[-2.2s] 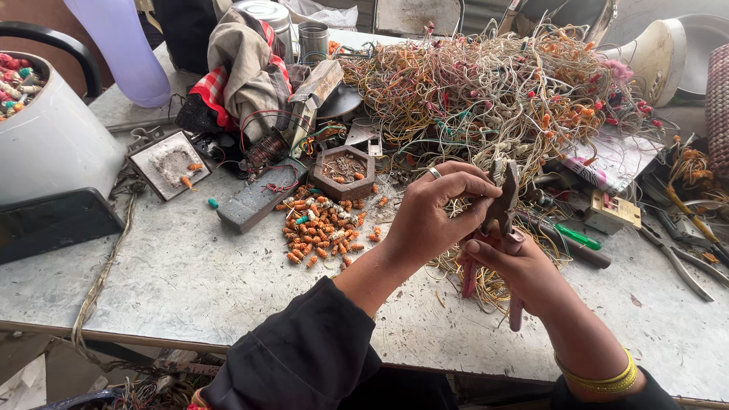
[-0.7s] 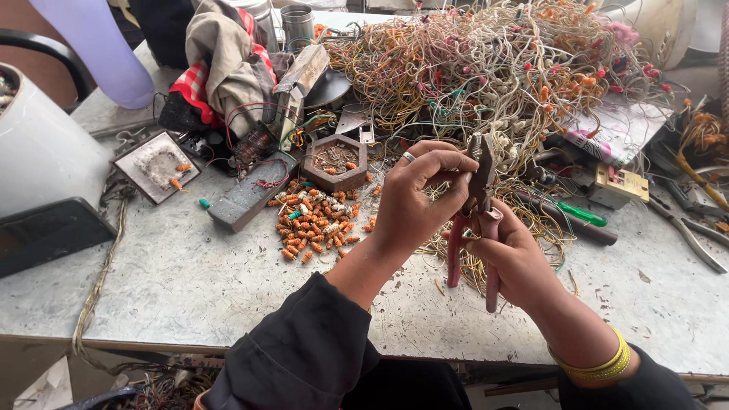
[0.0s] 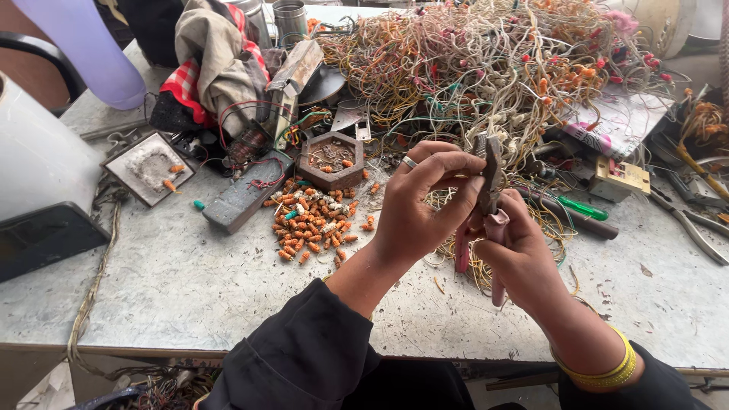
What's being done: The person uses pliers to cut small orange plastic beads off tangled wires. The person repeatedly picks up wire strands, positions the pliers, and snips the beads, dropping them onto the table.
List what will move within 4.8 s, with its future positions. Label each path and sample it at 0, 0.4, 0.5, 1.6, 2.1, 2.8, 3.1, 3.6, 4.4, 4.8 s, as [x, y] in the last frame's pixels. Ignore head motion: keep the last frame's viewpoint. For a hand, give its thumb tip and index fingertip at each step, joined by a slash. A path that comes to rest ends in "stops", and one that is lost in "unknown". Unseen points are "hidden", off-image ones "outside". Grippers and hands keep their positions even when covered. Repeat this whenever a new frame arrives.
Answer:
pink-handled pliers: [487, 205] [488, 203] [488, 204] [468, 198] [497, 189] [546, 175] [560, 167] [578, 163] [583, 162] [568, 166]
short pale wire piece with bead: [481, 170] [480, 160] [482, 163] [464, 163] [460, 158] hidden hidden hidden hidden hidden
left hand: [474, 180]/[477, 163] [473, 177]/[473, 156] [475, 176]/[475, 160] [456, 173]/[459, 161] [455, 165]/[455, 152] [406, 174]/[410, 164] [436, 149]/[456, 141] [437, 143]/[441, 139] [448, 173]/[442, 167] [440, 155]/[445, 134]
right hand: [480, 247]/[471, 209] [481, 245]/[479, 194] [482, 245]/[479, 194] [436, 237]/[434, 233] [458, 216]/[463, 221] [542, 181]/[507, 169] [564, 173]/[523, 168] [572, 182]/[530, 154] [563, 193]/[529, 147] [548, 193]/[512, 152]

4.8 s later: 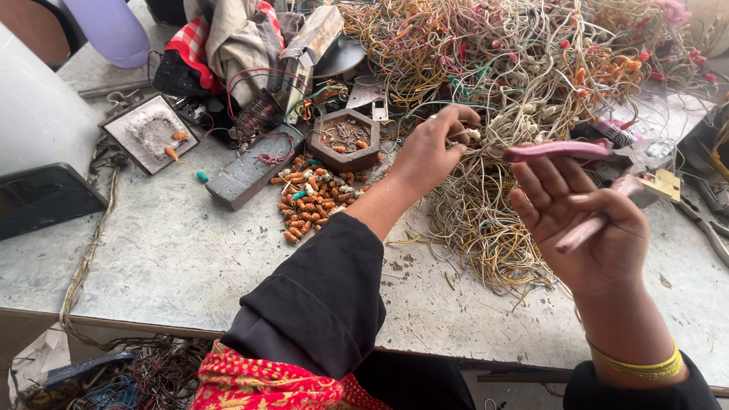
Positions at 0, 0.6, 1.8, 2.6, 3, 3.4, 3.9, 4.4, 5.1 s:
pink-handled pliers: [612, 165] [505, 178] [489, 188] [484, 190] [480, 189] stops
white wire strand with bead: [473, 136] [457, 133] [474, 150] [459, 136] [466, 121] [478, 124] [491, 129] [454, 119] [474, 130]
left hand: [464, 143]/[473, 120] [443, 129]/[436, 126] [459, 157]/[472, 144] [448, 135]/[443, 133] [453, 128]/[462, 106] [467, 125]/[472, 117] [476, 132]/[483, 123] [447, 121]/[447, 113] [461, 130]/[467, 120]
right hand: [584, 194]/[548, 146] [502, 233]/[463, 189] [489, 238]/[454, 206] [486, 238]/[458, 202] [484, 240]/[453, 203] [480, 248]/[449, 207] [483, 251]/[451, 204] [494, 259]/[453, 219] [486, 247]/[453, 206]

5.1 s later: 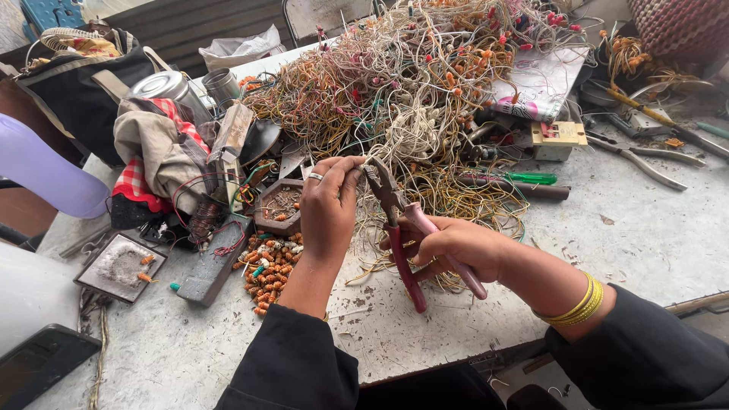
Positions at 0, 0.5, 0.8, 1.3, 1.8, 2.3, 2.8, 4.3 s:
pink-handled pliers: [395, 210] [399, 206] [403, 203] [407, 202] [410, 208] [391, 220] [396, 205] [414, 198]
white wire strand with bead: [367, 164] [379, 175] [380, 173] [383, 177] [347, 165] [359, 173] [380, 175] [314, 154]
left hand: [356, 168]/[358, 158] [375, 180]/[378, 168] [380, 181]/[378, 168] [381, 181]/[377, 169] [339, 161]/[338, 156] [350, 164]/[350, 153] [378, 179]/[376, 167] [307, 153]/[313, 147]
right hand: [419, 255]/[386, 229] [418, 253]/[388, 232] [417, 248]/[399, 228] [407, 238]/[408, 231] [418, 228]/[395, 214] [408, 256]/[388, 238] [410, 233]/[385, 210] [422, 214]/[390, 212]

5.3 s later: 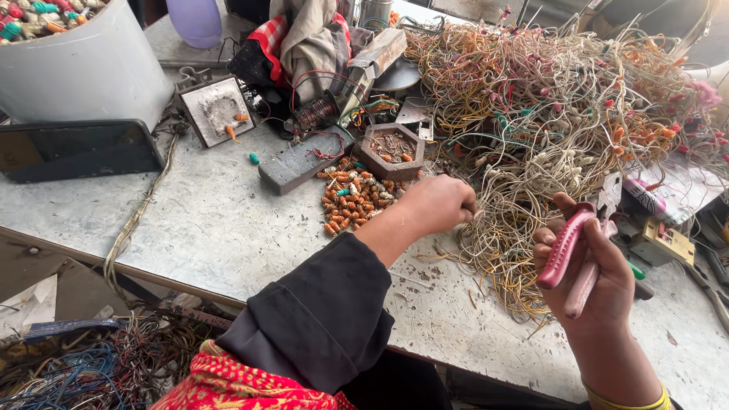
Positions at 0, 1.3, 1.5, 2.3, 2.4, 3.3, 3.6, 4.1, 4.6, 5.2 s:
pink-handled pliers: [595, 219] [588, 214] [589, 215] [609, 209] [606, 212] [677, 211] [667, 205] [593, 212] [523, 225] [513, 222]
white wire strand with bead: hidden hidden hidden hidden hidden [502, 174] [520, 167] [514, 113] [527, 130] [529, 169]
left hand: [466, 220]/[468, 215] [467, 223]/[472, 217] [449, 248]/[451, 238] [453, 270]/[420, 261] [440, 251]/[419, 235] [499, 178]/[500, 166] [513, 167]/[509, 160] [520, 110]/[514, 113] [515, 139]/[526, 119] [529, 172]/[530, 159]
right hand: [595, 225]/[557, 203] [592, 224]/[558, 205] [594, 224]/[557, 208] [617, 218]/[589, 210] [612, 220]/[590, 217] [684, 222]/[654, 191] [670, 212]/[637, 178] [590, 221]/[559, 192] [528, 258]/[487, 221] [517, 254]/[480, 227]

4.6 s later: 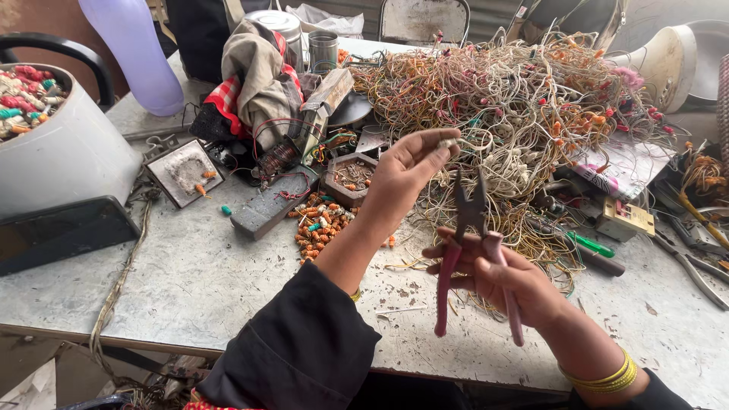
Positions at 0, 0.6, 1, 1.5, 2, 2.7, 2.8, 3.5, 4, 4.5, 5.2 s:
pink-handled pliers: [472, 228] [464, 227] [464, 227] [459, 233] [463, 229] [466, 229] [467, 231] [471, 237] [471, 226] [460, 237] [459, 237]
white wire strand with bead: [456, 143] [464, 178] [445, 165] [454, 175] [466, 192] [476, 201] [476, 201] [471, 198] [425, 166] [429, 169] [448, 183]
left hand: [447, 153]/[454, 134] [464, 180]/[462, 169] [442, 160]/[441, 161] [451, 173]/[442, 169] [465, 192]/[460, 184] [467, 206]/[470, 194] [467, 206]/[470, 193] [470, 200]/[462, 194] [423, 161]/[420, 162] [423, 169]/[428, 162] [447, 182]/[455, 161]
right hand: [479, 258]/[442, 230] [471, 256]/[440, 236] [472, 257]/[440, 235] [468, 263]/[433, 241] [471, 258]/[441, 237] [466, 258]/[445, 236] [466, 255]/[449, 242] [467, 254]/[451, 237] [474, 250]/[458, 241] [469, 257]/[452, 243] [464, 266]/[452, 243]

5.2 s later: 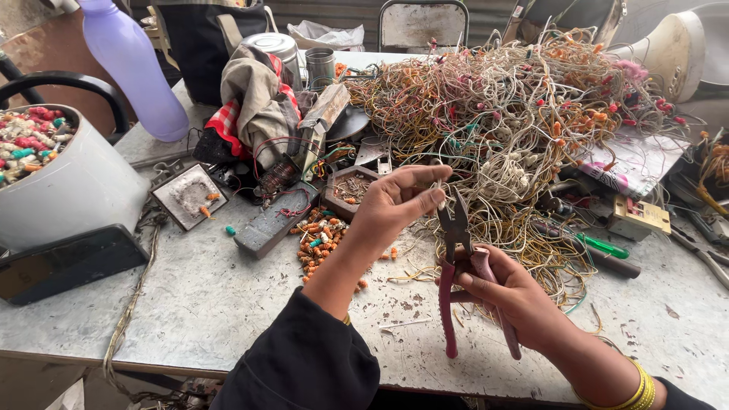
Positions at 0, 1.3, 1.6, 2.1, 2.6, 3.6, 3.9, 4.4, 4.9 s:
pink-handled pliers: [459, 246] [456, 263] [457, 261] [458, 257] [465, 258] [473, 250] [504, 232] [531, 224] [527, 225]
white wire strand with bead: [441, 194] [439, 226] [442, 236] [445, 235] [454, 232] [458, 238] hidden hidden hidden
left hand: [438, 193]/[447, 170] [433, 226]/[459, 209] [435, 239]/[463, 218] [437, 240]/[463, 218] [448, 238]/[469, 218] [451, 231]/[472, 205] [387, 219]/[399, 201] [412, 218]/[410, 200] [452, 199]/[445, 193]
right hand: [466, 276]/[453, 253] [468, 292]/[451, 269] [465, 288]/[452, 265] [462, 301]/[439, 267] [458, 292]/[431, 282] [461, 275]/[446, 274] [496, 244]/[472, 241] [523, 229]/[492, 218] [517, 230]/[483, 228]

